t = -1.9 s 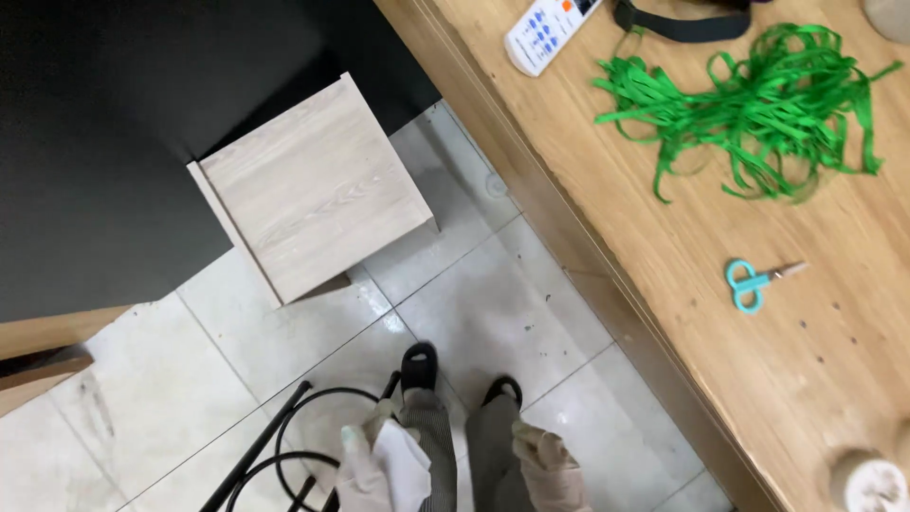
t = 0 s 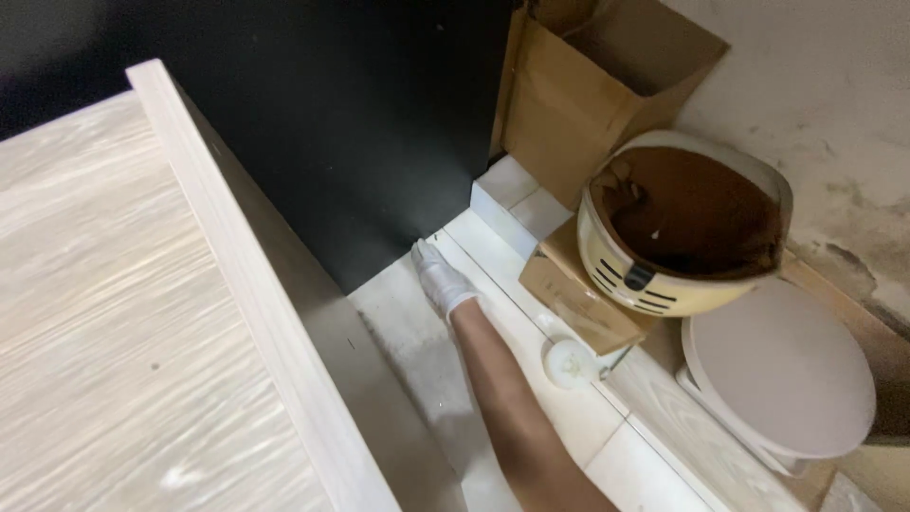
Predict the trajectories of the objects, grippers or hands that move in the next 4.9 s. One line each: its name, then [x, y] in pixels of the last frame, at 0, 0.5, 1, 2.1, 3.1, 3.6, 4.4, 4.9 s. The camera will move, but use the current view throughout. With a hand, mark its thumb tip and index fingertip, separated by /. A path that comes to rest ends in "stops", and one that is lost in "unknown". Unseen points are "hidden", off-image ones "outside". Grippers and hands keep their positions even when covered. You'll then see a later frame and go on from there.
round white silicone mold with green wax residue: [570, 364] [570, 364] [566, 407] outside outside outside outside outside
right hand: [412, 247]/[416, 238] [412, 268]/[414, 267] [578, 406]/[575, 390] outside outside outside outside outside

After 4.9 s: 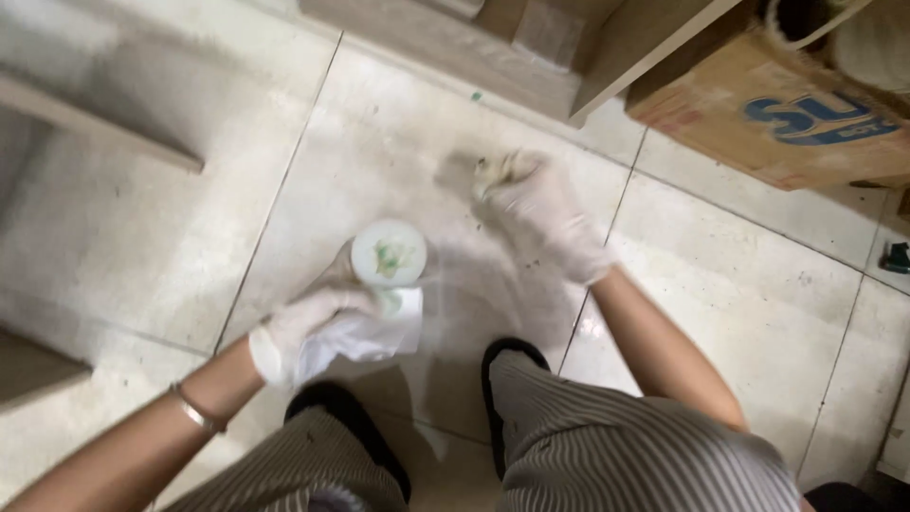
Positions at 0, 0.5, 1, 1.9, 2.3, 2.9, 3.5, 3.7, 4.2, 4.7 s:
round white silicone mold with green wax residue: [388, 255] [431, 245] [427, 268] [452, 266] [441, 268] [435, 268] [432, 263] [454, 265] [438, 268] [436, 276]
white paper tissue: [373, 327] [410, 319] [405, 334] [432, 329] [416, 332] [416, 331] [412, 325] [433, 326] [415, 331] [413, 338]
left hand: [378, 311]/[395, 277] [423, 299]/[429, 238] [420, 311]/[431, 299] [443, 307]/[453, 302] [436, 311]/[442, 260] [426, 308]/[434, 300] [424, 303]/[433, 297] [447, 306]/[455, 272] [427, 308]/[435, 306] [429, 312]/[435, 311]
right hand: [484, 192]/[483, 191] [477, 206]/[470, 199] [488, 252]/[497, 244] [478, 258]/[475, 259] [593, 216]/[595, 213] [579, 247]/[585, 251] [599, 225]/[600, 215] [533, 244]/[531, 238] [561, 258]/[578, 269] [536, 275]/[554, 276]

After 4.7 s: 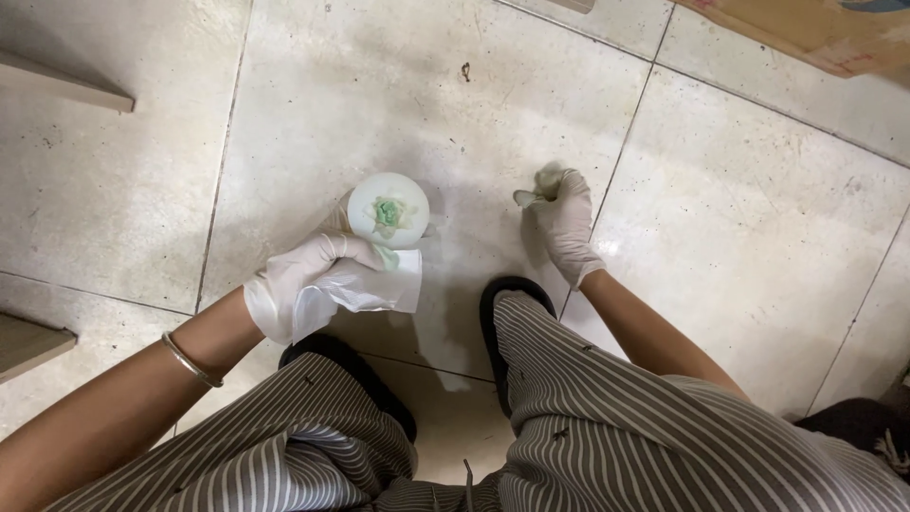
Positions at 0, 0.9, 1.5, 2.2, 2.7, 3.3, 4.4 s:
round white silicone mold with green wax residue: [387, 212] [382, 212] [346, 189] [321, 183] [301, 179] [224, 240] hidden
white paper tissue: [370, 287] [366, 289] [321, 270] [301, 271] [287, 272] [216, 341] hidden
left hand: [381, 257]/[394, 252] [376, 257]/[391, 252] [320, 292]/[334, 245] [263, 167]/[291, 151] [280, 239]/[305, 202] [255, 290]/[301, 238] unknown
right hand: [515, 190]/[536, 190] [461, 148]/[472, 143] [721, 145]/[722, 153] outside [766, 213]/[774, 208] [481, 231]/[476, 226] unknown

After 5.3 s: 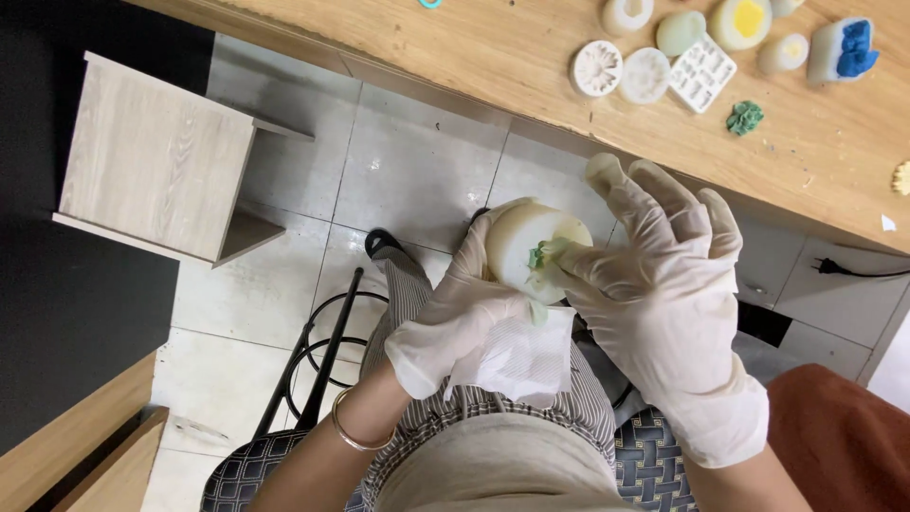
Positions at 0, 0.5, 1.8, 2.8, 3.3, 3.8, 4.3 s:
round white silicone mold with green wax residue: [537, 252] [623, 262] [791, 175] [597, 143] [600, 65] stops
white paper tissue: [522, 356] [589, 370] [653, 307] [437, 199] [516, 192] [598, 185] [683, 178]
left hand: [544, 320]/[538, 211] [611, 328]/[594, 211] [672, 253]/[655, 179] [461, 153]/[441, 148] unknown
right hand: [551, 277]/[569, 260] [609, 278]/[631, 260] [730, 257]/[740, 220] [715, 296]/[709, 291] [701, 270]/[699, 270] [687, 269]/[682, 265] [797, 194]/[768, 197]

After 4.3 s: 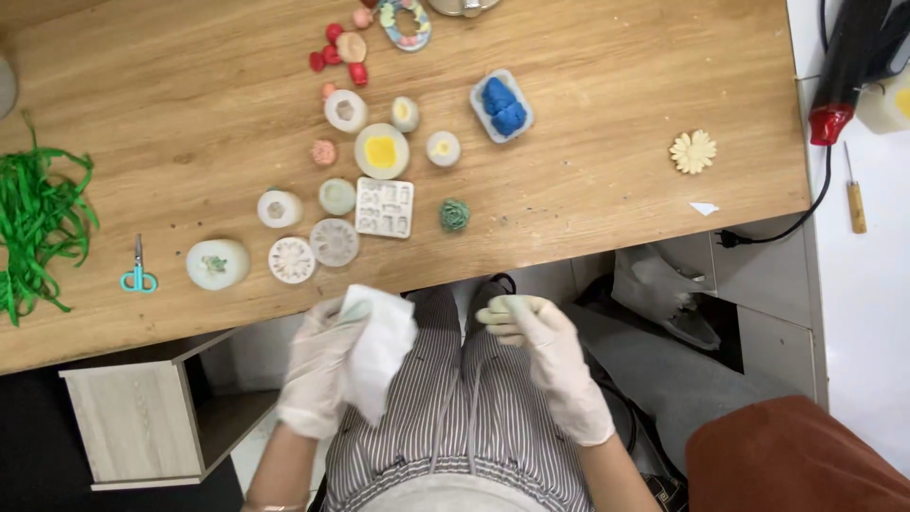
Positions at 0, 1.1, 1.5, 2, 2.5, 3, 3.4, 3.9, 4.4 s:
white paper tissue: [377, 346] [371, 429] [386, 335] [376, 326] [362, 344] [391, 358] [431, 359] [418, 340] [428, 334]
small white triangular scrap: [704, 208] [704, 208] [704, 208] [704, 208] [636, 264] [658, 171] [610, 31] [682, 26] hidden
left hand: [362, 316]/[357, 297] [339, 406]/[354, 399] [329, 354]/[347, 347] [350, 342]/[353, 308] [329, 336]/[329, 290] [366, 312]/[393, 284] [400, 326]/[417, 296] [385, 314]/[399, 288] [396, 304]/[411, 279]
right hand: [519, 300]/[504, 305] [389, 406]/[386, 391] [588, 318]/[583, 282] [774, 284]/[788, 283] [612, 266]/[628, 263] [632, 184]/[637, 187] [611, 36]/[610, 41] [682, 44]/[680, 44] [717, 30]/[717, 40]

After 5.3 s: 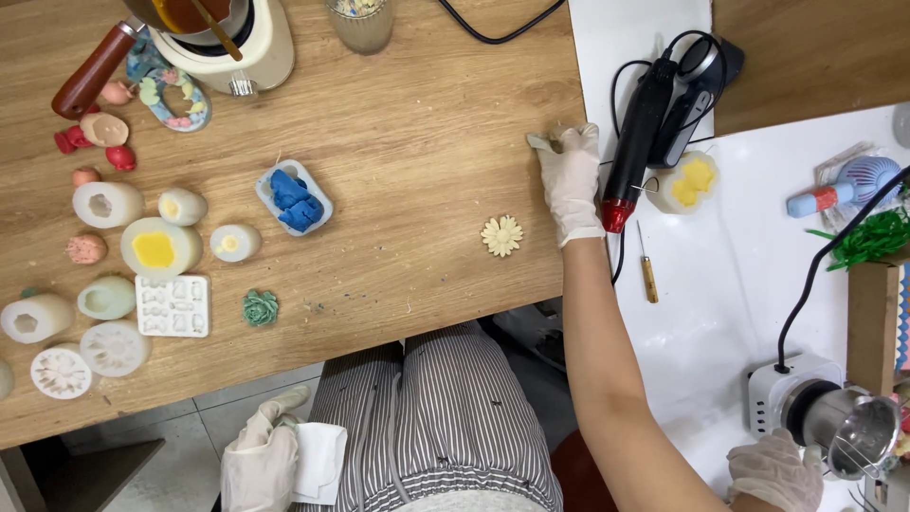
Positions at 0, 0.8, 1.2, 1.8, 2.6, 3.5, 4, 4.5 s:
white paper tissue: [318, 462] [321, 469] [322, 485] [325, 488] [340, 472] [344, 444] [393, 345] [539, 157]
small white triangular scrap: hidden [583, 289] [554, 225] [506, 122] [419, 102] [504, 147] [561, 178] [561, 178]
left hand: [282, 425]/[298, 395] [288, 430]/[303, 403] [294, 442]/[307, 414] [290, 452]/[302, 425] [303, 443]/[315, 417] [305, 437]/[314, 408] [361, 354]/[360, 330] [362, 370]/[359, 343]
right hand: [537, 138]/[551, 137] [574, 291]/[577, 305] [599, 330]/[595, 327] [512, 135]/[516, 125] [437, 101]/[435, 103] [479, 184]/[473, 185] [499, 249]/[521, 198] [543, 152]/[545, 133]

